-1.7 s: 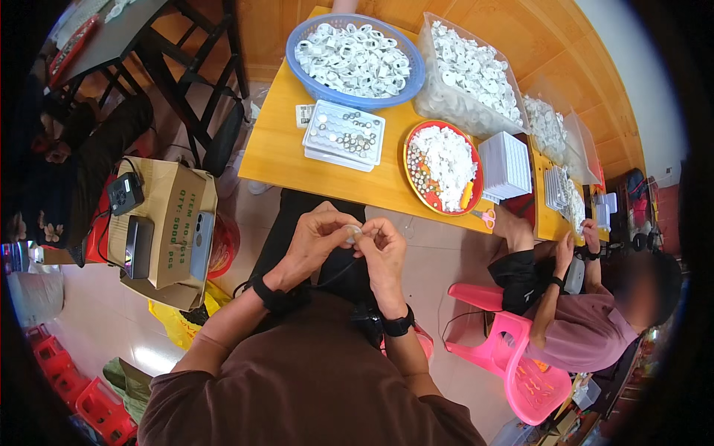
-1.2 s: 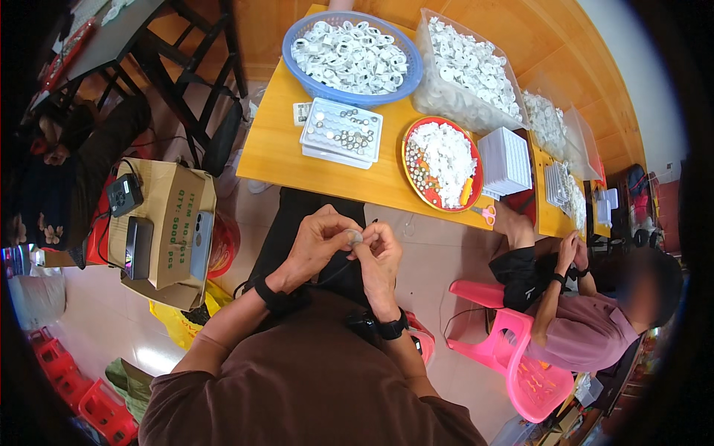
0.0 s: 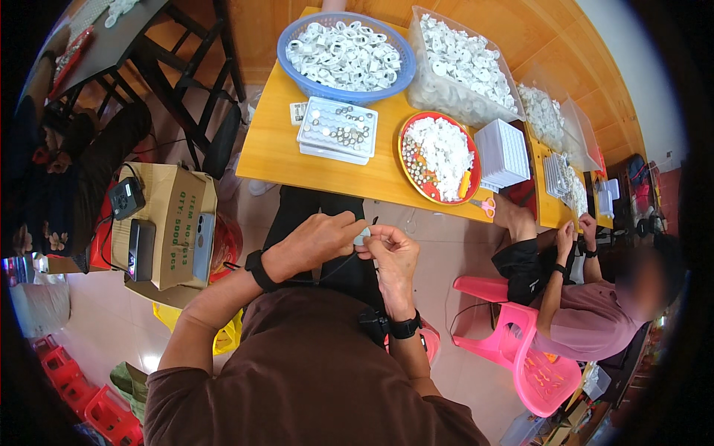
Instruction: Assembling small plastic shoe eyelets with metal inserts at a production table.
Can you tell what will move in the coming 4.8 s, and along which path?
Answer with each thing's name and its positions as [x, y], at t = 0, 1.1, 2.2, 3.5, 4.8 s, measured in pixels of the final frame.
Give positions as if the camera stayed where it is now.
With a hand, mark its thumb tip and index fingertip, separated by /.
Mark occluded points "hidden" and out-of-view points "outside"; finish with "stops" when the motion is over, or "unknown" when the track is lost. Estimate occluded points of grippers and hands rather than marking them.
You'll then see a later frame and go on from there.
round white plastic housing: [361, 236] [361, 221] hidden hidden hidden
left hand: [347, 242]/[362, 226] [353, 227]/[358, 210] [362, 310]/[396, 306] [316, 90]/[326, 87] [307, 65]/[309, 60]
right hand: [368, 236]/[366, 229] [368, 230]/[371, 222] [493, 115]/[492, 112] [445, 178]/[448, 171] [431, 185]/[436, 184]

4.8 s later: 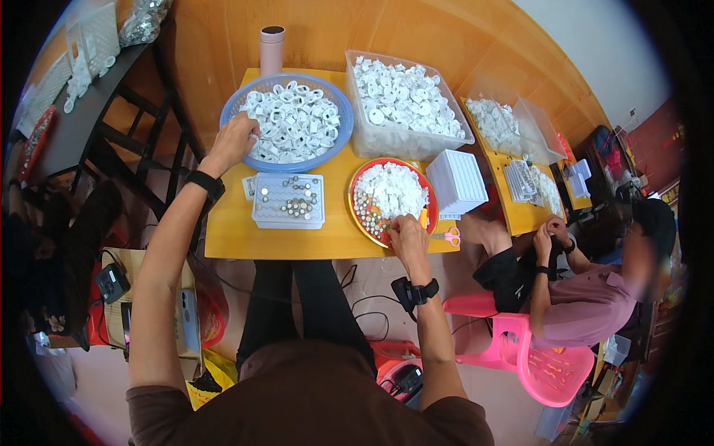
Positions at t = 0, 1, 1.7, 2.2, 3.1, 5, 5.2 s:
round white plastic housing: hidden [318, 263] [320, 277] [251, 237] [122, 154] hidden hidden
round white plastic housing: hidden hidden hidden hidden hidden [233, 123] [261, 198]
left hand: [250, 137]/[251, 132] [312, 259]/[322, 251] [313, 275]/[325, 264] [242, 236]/[252, 220] [111, 161]/[117, 142] [238, 134]/[233, 126] [258, 211]/[256, 195]
right hand: [391, 229]/[395, 226] [364, 252]/[362, 243] [335, 279]/[334, 272] [344, 278]/[344, 272] [332, 280]/[331, 275] [340, 294]/[340, 289] [339, 289]/[339, 282]

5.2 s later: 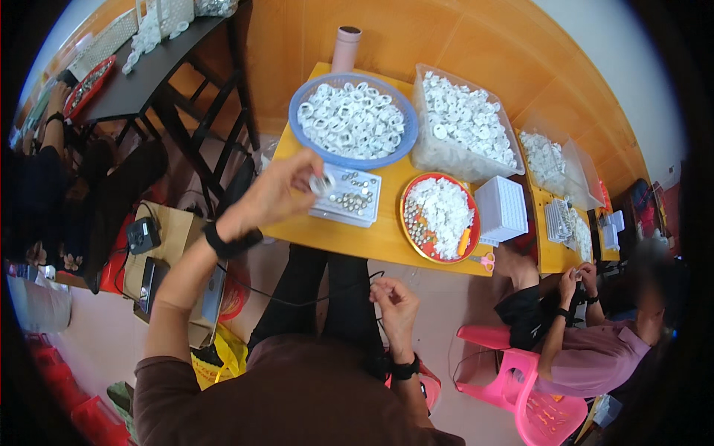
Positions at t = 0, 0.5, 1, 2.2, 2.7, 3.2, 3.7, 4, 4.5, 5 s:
round white plastic housing: [321, 184] [347, 272] [345, 285] [350, 284] [354, 286] [355, 285] [349, 290] [346, 284] [345, 282] [350, 278]
left hand: [315, 196]/[317, 180] [342, 283]/[349, 262] [335, 271]/[344, 265] [341, 283]/[353, 273] [347, 286]/[357, 276] [345, 282]/[358, 275] [341, 287]/[352, 280] [337, 281]/[348, 274] [336, 279]/[346, 273] [339, 275]/[351, 267]
right hand: [373, 288]/[374, 281] [357, 274]/[359, 267] [356, 280]/[358, 275] [360, 288]/[361, 285] [362, 290]/[361, 284] [372, 293]/[371, 286] [372, 296]/[368, 286] [430, 241]/[430, 236] [423, 229]/[423, 226] [366, 276]/[366, 270]

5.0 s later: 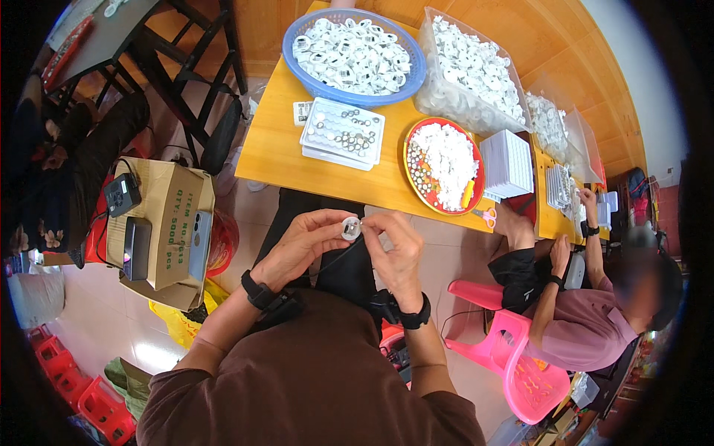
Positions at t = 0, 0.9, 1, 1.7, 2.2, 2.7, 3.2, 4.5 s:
round white plastic housing: [351, 229] [352, 230] [353, 230] [356, 245] [359, 242] [334, 229] [345, 238] [332, 239]
left hand: [340, 225]/[353, 217] [346, 230]/[355, 221] [347, 230]/[357, 221] [352, 242]/[362, 236] [355, 242]/[365, 235] [324, 228]/[334, 218] [336, 236]/[345, 227] [324, 236]/[334, 228]
right hand: [369, 227]/[371, 221] [358, 234]/[358, 227] [360, 234]/[359, 226] [359, 243]/[365, 235] [361, 238]/[369, 232] [531, 369]/[426, 408] [481, 439]/outside [444, 197]/[447, 194]

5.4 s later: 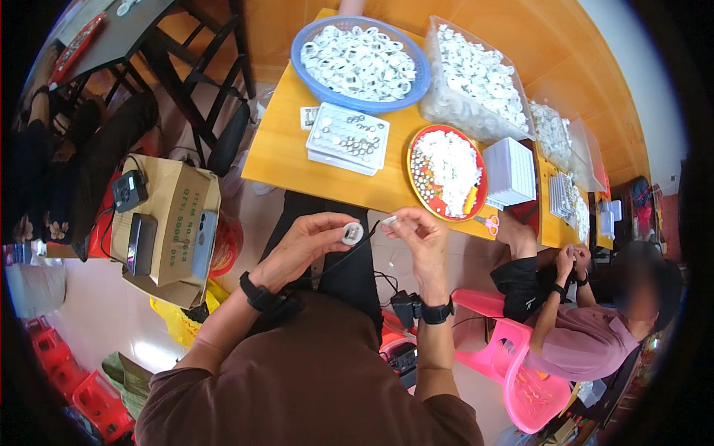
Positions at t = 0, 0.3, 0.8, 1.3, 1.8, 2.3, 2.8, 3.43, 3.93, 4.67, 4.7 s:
small white plastic cover: [388, 221] [350, 231] [349, 235] [349, 240] hidden hidden hidden hidden hidden hidden hidden
left hand: [343, 231]/[355, 223] [339, 232]/[352, 222] [340, 233]/[354, 226] [341, 234]/[354, 228] [350, 234]/[356, 228] [348, 238]/[350, 234] [345, 234]/[348, 231] [345, 247]/[356, 231] [345, 242]/[356, 229] [341, 237]/[347, 228] [341, 237]/[348, 227]
right hand: [393, 223]/[394, 214] [357, 238]/[355, 230] [356, 239]/[355, 233] [355, 242]/[356, 235] [355, 240]/[361, 230] [352, 238]/[355, 233] [349, 242]/[353, 232] [360, 245]/[361, 232] [359, 242]/[364, 230] [350, 237]/[353, 230] [350, 237]/[353, 230]

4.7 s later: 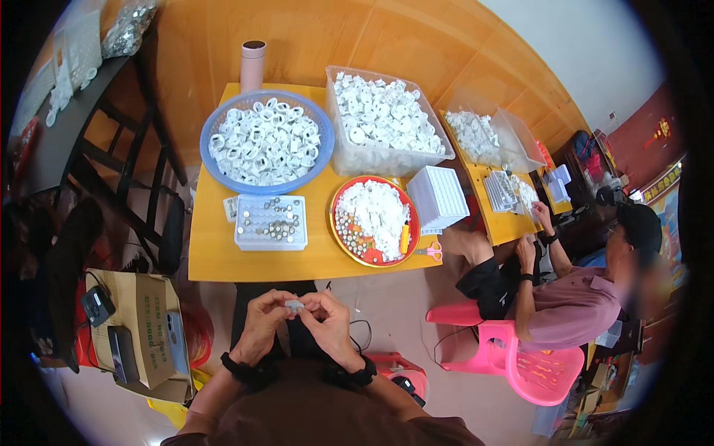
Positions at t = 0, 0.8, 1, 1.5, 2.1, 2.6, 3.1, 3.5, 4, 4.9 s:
round white plastic housing: hidden hidden hidden hidden hidden [197, 126] [230, 276] [274, 308] [282, 304] [294, 306]
left hand: [292, 310]/[295, 300] [302, 317]/[310, 309] [298, 319]/[306, 312] [247, 283]/[260, 280] [217, 131]/[223, 128] [197, 123]/[198, 118] [226, 270]/[233, 261] [270, 302]/[279, 296] [271, 302]/[282, 290] [286, 305]/[295, 296]
right hand: [301, 307]/[301, 301] [380, 111]/[383, 104] [381, 128]/[380, 120] [401, 232]/[401, 229] [382, 285]/[382, 280] [384, 263]/[382, 259] [369, 240]/[364, 236] [372, 244]/[366, 238] [371, 242]/[370, 238] [307, 308]/[306, 305]

